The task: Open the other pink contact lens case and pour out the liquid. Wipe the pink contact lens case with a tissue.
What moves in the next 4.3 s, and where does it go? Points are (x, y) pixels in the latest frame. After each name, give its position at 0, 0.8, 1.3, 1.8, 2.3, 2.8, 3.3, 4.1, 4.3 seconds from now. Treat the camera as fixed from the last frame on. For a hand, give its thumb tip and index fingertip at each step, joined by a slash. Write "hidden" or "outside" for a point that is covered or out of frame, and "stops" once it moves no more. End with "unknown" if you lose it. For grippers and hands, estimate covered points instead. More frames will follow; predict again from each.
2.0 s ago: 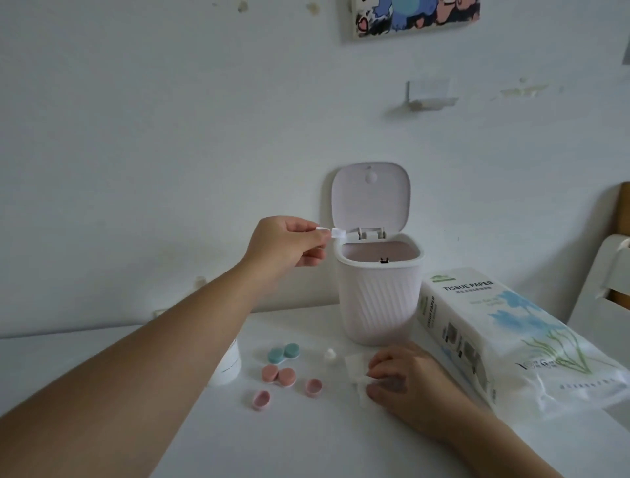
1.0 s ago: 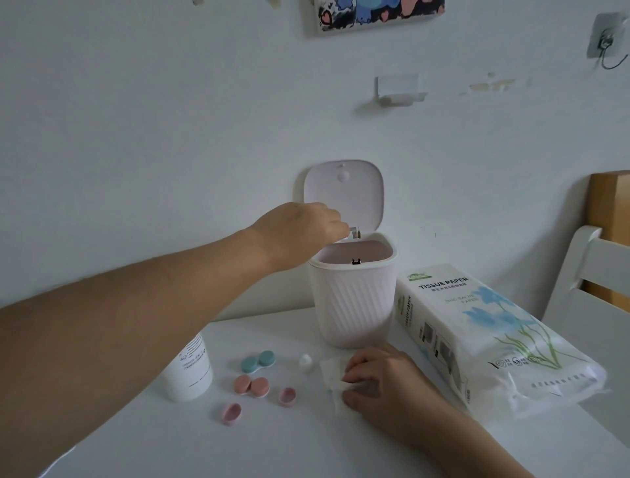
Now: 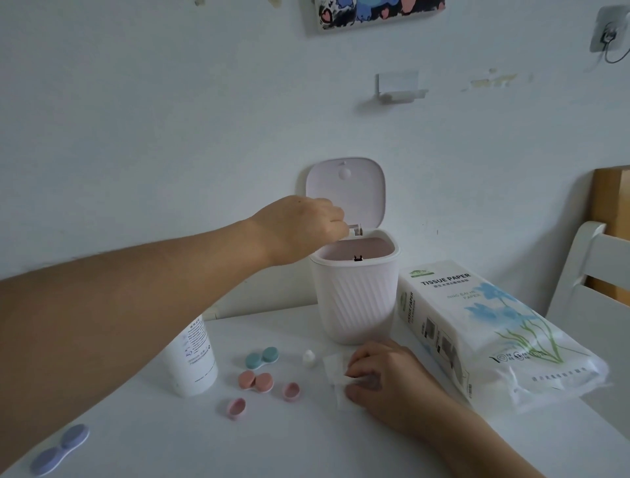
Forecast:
white contact lens case base: hidden (275, 326) (277, 364) (273, 373) (269, 382) (281, 393) (278, 394) (271, 396) (270, 403)
white tissue sheet: (339, 379) (347, 355) (304, 332) (285, 371) (292, 391) (298, 421) (291, 408) (288, 422) (290, 385)
left hand: (319, 220)/(336, 228) (271, 339)/(265, 328) (266, 379)/(265, 367) (274, 387)/(273, 367) (277, 393)/(276, 366) (271, 403)/(293, 380) (277, 393)/(284, 376) (273, 408)/(281, 384) (289, 417)/(262, 402)
right hand: (343, 384)/(344, 371) (354, 353)/(351, 349) (316, 329)/(304, 329) (308, 373)/(297, 371) (288, 384)/(286, 382) (291, 409)/(286, 423) (288, 394)/(287, 419) (283, 408)/(284, 426) (289, 375)/(281, 384)

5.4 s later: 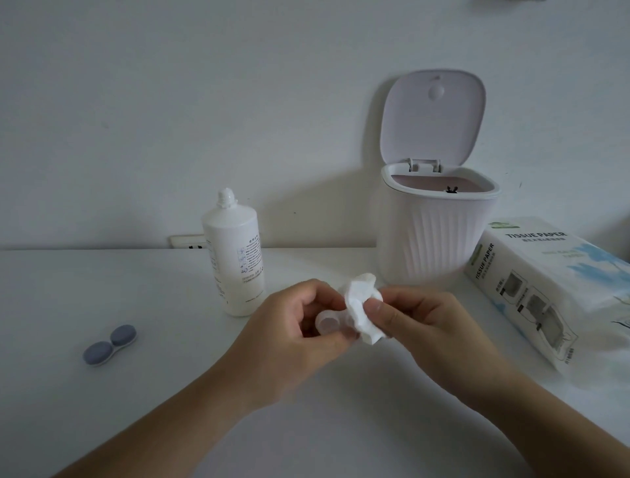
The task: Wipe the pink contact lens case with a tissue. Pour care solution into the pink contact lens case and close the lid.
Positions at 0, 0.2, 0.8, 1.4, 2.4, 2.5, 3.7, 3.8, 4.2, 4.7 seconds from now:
white contact lens case base: (337, 321) (332, 323) (348, 324) (351, 337) (330, 300) (329, 299) (340, 307) (341, 307) (347, 300) (346, 301)
white tissue sheet: (363, 307) (354, 316) (368, 322) (369, 322) (417, 326) (417, 328) (410, 356) stops
left hand: (358, 336)/(351, 317) (367, 337)/(365, 309) (365, 347)/(357, 312) (363, 360)/(349, 337) (325, 304)/(323, 298) (325, 305)/(322, 299) (339, 322)/(333, 303) (340, 322)/(335, 302) (208, 239)/(195, 209) (245, 277)/(236, 238)
right hand: (368, 298)/(351, 313) (357, 314)/(357, 334) (368, 315)/(357, 335) (364, 321)/(363, 324) (424, 315)/(402, 317) (415, 323)/(402, 321) (350, 319)/(339, 297) (349, 321)/(340, 302) (353, 314)/(351, 298) (349, 312)/(344, 296)

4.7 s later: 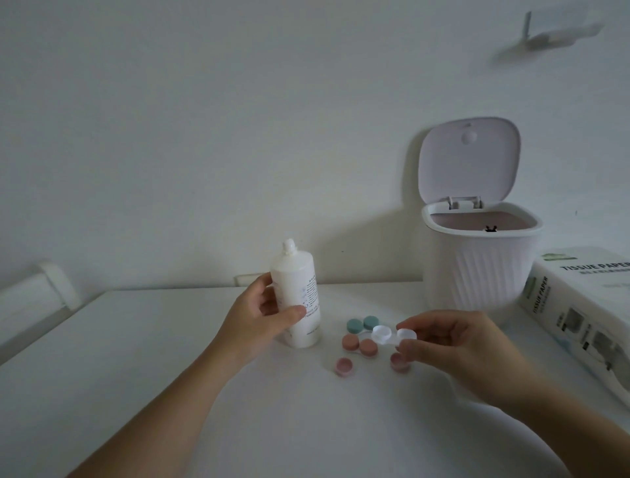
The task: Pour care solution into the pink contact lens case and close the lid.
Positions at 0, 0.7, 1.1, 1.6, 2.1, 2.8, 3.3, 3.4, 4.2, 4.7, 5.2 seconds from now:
white contact lens case base: (394, 336) (387, 338) (388, 340) (388, 341) (388, 345) (386, 349) stops
white care solution bottle: (296, 295) (314, 305) (318, 312) (320, 310) (319, 315) (319, 310) stops
left hand: (303, 313)/(293, 278) (314, 336)/(313, 282) (313, 333)/(319, 286) (310, 325)/(319, 284) (309, 329)/(321, 285) (301, 323)/(322, 286) (292, 318)/(321, 287) stops
right hand: (397, 346)/(392, 331) (402, 351)/(389, 328) (401, 352)/(388, 331) (397, 351)/(390, 336) (396, 356)/(390, 339) (392, 360)/(389, 341) stops

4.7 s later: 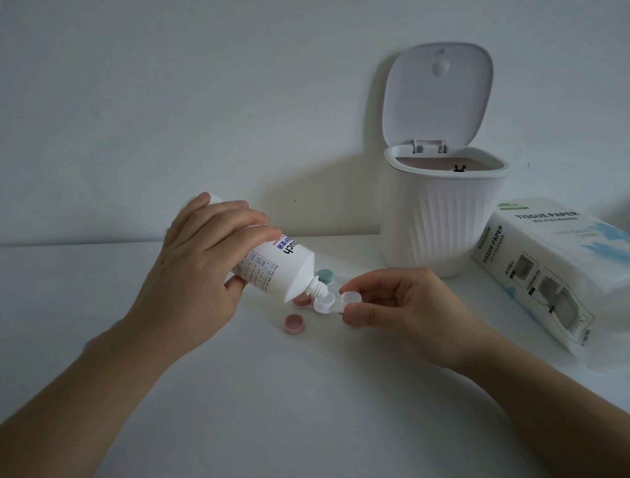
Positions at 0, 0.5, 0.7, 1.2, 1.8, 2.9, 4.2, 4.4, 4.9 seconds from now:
white contact lens case base: (337, 303) (338, 302) (339, 299) (339, 295) (340, 292) (345, 288) (330, 356) (328, 355) (316, 356)
white care solution bottle: (265, 259) (264, 258) (265, 257) (265, 254) (265, 254) (243, 248) stops
left hand: (238, 273)/(271, 232) (237, 273)/(271, 233) (238, 272)/(270, 230) (243, 274)/(263, 226) (250, 276)/(261, 225) (261, 265)/(238, 224) stops
right hand: (344, 313)/(338, 293) (345, 312)/(339, 294) (347, 308)/(343, 295) (349, 304)/(345, 291) (351, 302)/(345, 289) (356, 294)/(347, 284) (346, 347)/(341, 324) (343, 350)/(348, 342) (314, 385)/(318, 343)

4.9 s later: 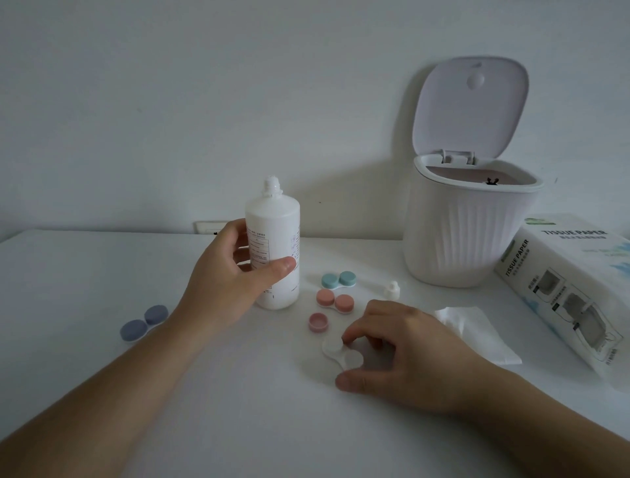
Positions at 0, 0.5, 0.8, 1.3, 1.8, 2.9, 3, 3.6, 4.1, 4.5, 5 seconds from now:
white contact lens case base: (342, 354) (348, 337) (354, 331) (356, 329) (374, 303) (371, 303) (371, 305) (367, 309) stops
white care solution bottle: (274, 246) (278, 247) (276, 248) (275, 244) (285, 244) (293, 269) (293, 269) (289, 266) stops
left hand: (290, 263)/(271, 226) (297, 281)/(273, 229) (289, 281)/(269, 233) (295, 274)/(268, 230) (295, 282)/(279, 226) (269, 291)/(291, 241) (267, 289)/(289, 240) (257, 282)/(286, 239) (253, 282)/(285, 237) stops
right hand: (343, 382)/(343, 342) (355, 353)/(356, 338) (363, 345)/(361, 330) (361, 342)/(364, 328) (377, 317)/(378, 300) (375, 318)/(377, 305) (374, 319)/(377, 305) (372, 323)/(371, 305) (368, 324)/(373, 313) stops

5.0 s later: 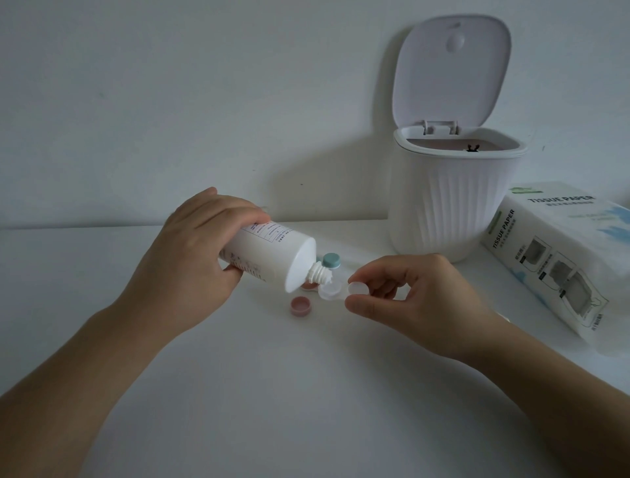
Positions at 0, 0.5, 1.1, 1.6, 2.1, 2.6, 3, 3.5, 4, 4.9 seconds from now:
white contact lens case base: (344, 290) (342, 289) (343, 289) (343, 290) (343, 289) (347, 279) (350, 277) (353, 276) (352, 277) (342, 297)
white care solution bottle: (265, 249) (270, 249) (266, 248) (268, 249) (267, 249) (268, 246) (262, 233) (252, 221) (251, 229) (248, 214)
left hand: (229, 265)/(257, 220) (232, 263)/(262, 219) (228, 260)/(259, 216) (226, 258)/(261, 218) (227, 260)/(259, 218) (240, 266)/(259, 216) (251, 271)/(253, 210) (269, 259)/(242, 206) (269, 259)/(250, 219) (332, 322)/(333, 286)
right hand: (348, 303)/(349, 292) (344, 300)/(347, 289) (345, 301)/(350, 290) (346, 300)/(347, 290) (347, 301)/(350, 292) (350, 289)/(355, 286) (355, 285)/(355, 282) (360, 282)/(355, 275) (356, 287)/(355, 279) (348, 306)/(343, 290)

